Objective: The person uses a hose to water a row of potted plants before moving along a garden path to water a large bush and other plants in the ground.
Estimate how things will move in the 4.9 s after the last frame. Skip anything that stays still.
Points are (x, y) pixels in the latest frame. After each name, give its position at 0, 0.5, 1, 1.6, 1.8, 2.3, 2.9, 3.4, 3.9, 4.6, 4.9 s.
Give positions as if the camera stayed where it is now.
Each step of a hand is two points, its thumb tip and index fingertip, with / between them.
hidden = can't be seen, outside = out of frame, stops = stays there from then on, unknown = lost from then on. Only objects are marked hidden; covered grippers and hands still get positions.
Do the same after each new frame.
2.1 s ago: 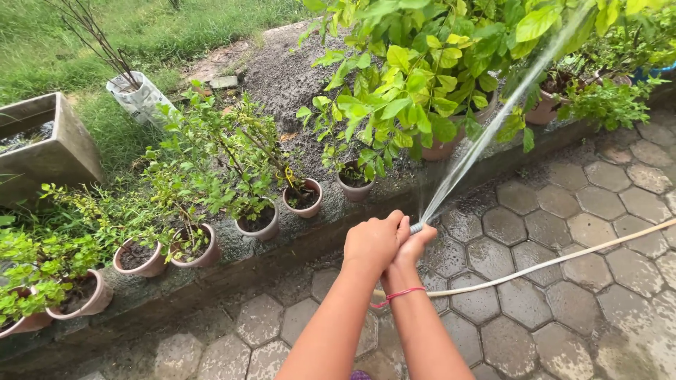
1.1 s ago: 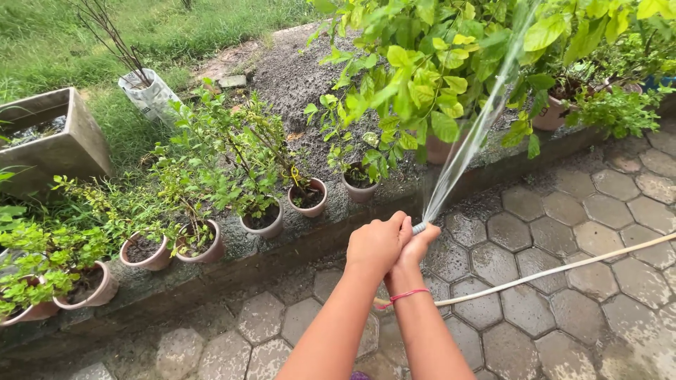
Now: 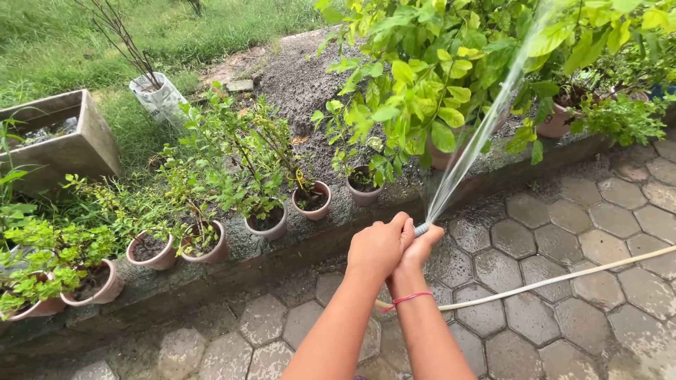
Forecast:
cream garden hose: (496, 296) (456, 305) (398, 331) outside outside outside outside outside outside stops
left hand: (411, 224)/(401, 227) (370, 227)/(364, 236) (261, 264)/(271, 266) (96, 359)/(117, 344) (12, 378)/(39, 359) outside outside (53, 369)/(87, 355) (62, 353)/(99, 347) (38, 370)/(69, 356) (51, 371)/(81, 357)
right hand: (435, 222)/(413, 230) (393, 218)/(380, 233) (286, 238)/(272, 264) (116, 317)/(125, 347) (33, 332)/(34, 365) outside outside (55, 344)/(67, 366) (69, 329)/(82, 351) (59, 337)/(69, 363) (64, 340)/(77, 367)

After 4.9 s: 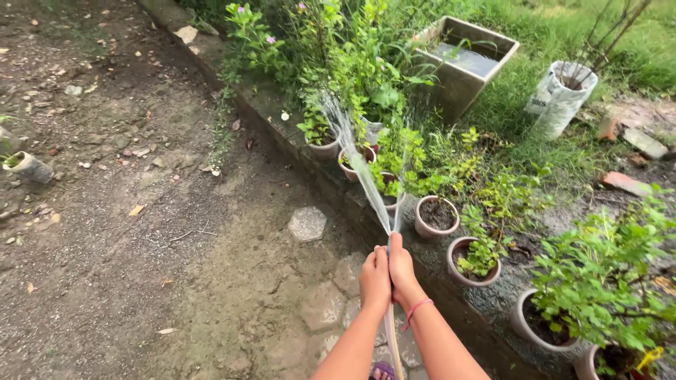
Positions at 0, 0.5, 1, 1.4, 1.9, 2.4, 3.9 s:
cream garden hose: (391, 327) (379, 329) outside outside outside hidden hidden
left hand: (379, 247)/(386, 251) (395, 249)/(396, 262) (487, 351)/(469, 358) outside outside outside outside
right hand: (395, 234)/(379, 254) (418, 241)/(398, 257) (511, 370)/(474, 349) outside outside outside outside

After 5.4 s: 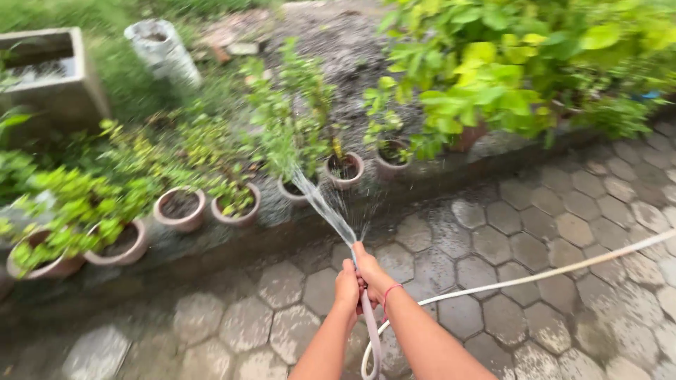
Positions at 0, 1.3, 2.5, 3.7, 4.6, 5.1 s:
cream garden hose: (454, 294) (362, 317) (373, 324) (384, 317) (391, 321) (406, 318)
left hand: (349, 260)/(361, 278) (251, 290)/(271, 296) (277, 292)/(291, 306) (276, 276)/(290, 280) (288, 283)/(301, 286) (304, 276)/(314, 279)
right hand: (356, 242)/(357, 271) (264, 266)/(257, 293) (298, 272)/(283, 296) (306, 255)/(288, 277) (318, 263)/(297, 282) (333, 257)/(312, 276)

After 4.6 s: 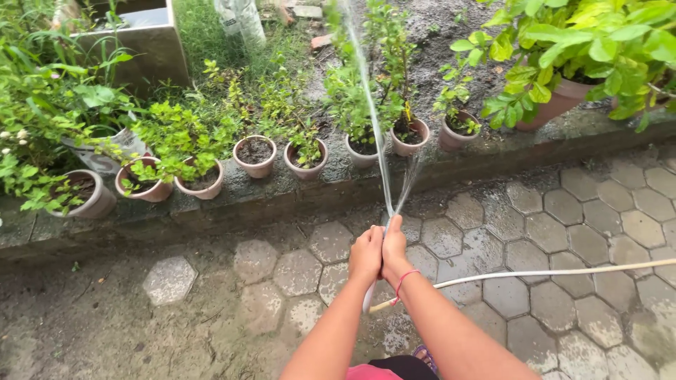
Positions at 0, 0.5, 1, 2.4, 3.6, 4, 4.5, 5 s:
cream garden hose: (470, 279) (488, 278) (540, 276) (442, 292) (140, 214) outside outside outside
left hand: (377, 225)/(383, 232) (395, 221)/(398, 227) (476, 214)/(469, 220) (413, 188)/(418, 191) (51, 173)/(79, 164) outside outside outside
right hand: (400, 214)/(376, 229) (417, 212)/(393, 226) (499, 217)/(464, 214) (426, 173)/(409, 193) (53, 146)/(65, 179) outside outside outside

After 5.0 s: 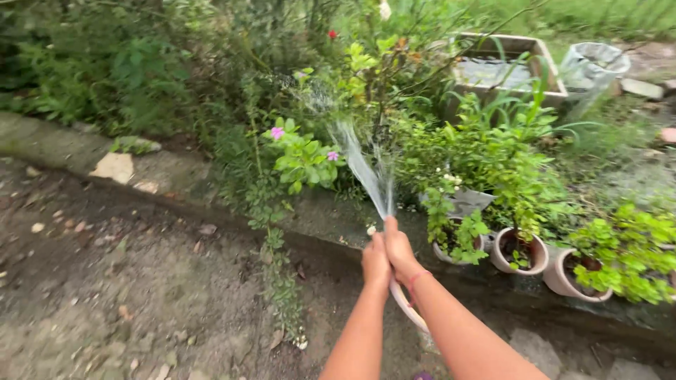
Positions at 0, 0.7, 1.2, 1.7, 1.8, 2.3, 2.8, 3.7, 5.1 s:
cream garden hose: (407, 306) (455, 288) (453, 275) (442, 296) (439, 299) (441, 307) stops
left hand: (376, 233)/(389, 239) (400, 198)/(412, 200) (401, 203)/(424, 212) (399, 221)/(418, 231) (399, 225)/(418, 233) (408, 228)/(421, 243) (401, 235)/(414, 245) (407, 231)/(416, 244) (400, 235)/(411, 239)
right hand: (389, 218)/(376, 243) (414, 188)/(403, 208) (425, 181)/(423, 209) (411, 204)/(409, 230) (412, 209)/(405, 234) (418, 217)/(408, 243) (410, 221)/(402, 249) (421, 218)/(405, 242) (413, 219)/(402, 248)

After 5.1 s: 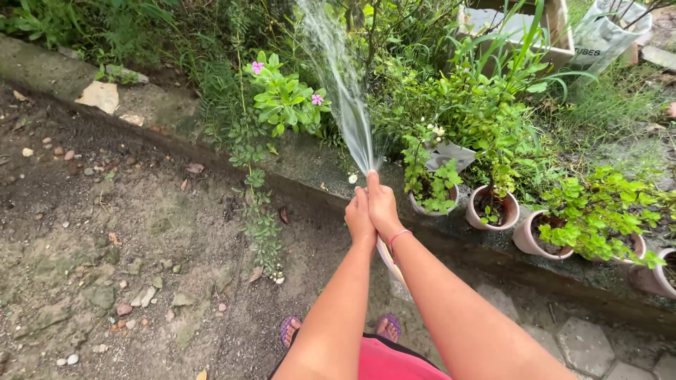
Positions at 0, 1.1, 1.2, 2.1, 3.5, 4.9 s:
cream garden hose: (389, 261) (389, 263) (389, 263) (390, 264) (388, 261) (401, 275)
left hand: (359, 187)/(373, 192) (362, 192)/(375, 196) (363, 192)/(377, 198) (362, 194)/(377, 200) (356, 193)/(373, 199) (357, 169)/(381, 182)
right hand: (373, 171)/(360, 200) (374, 178)/(363, 204) (376, 178)/(365, 204) (376, 179)/(366, 206) (369, 177)/(361, 206) (381, 148)/(365, 187)

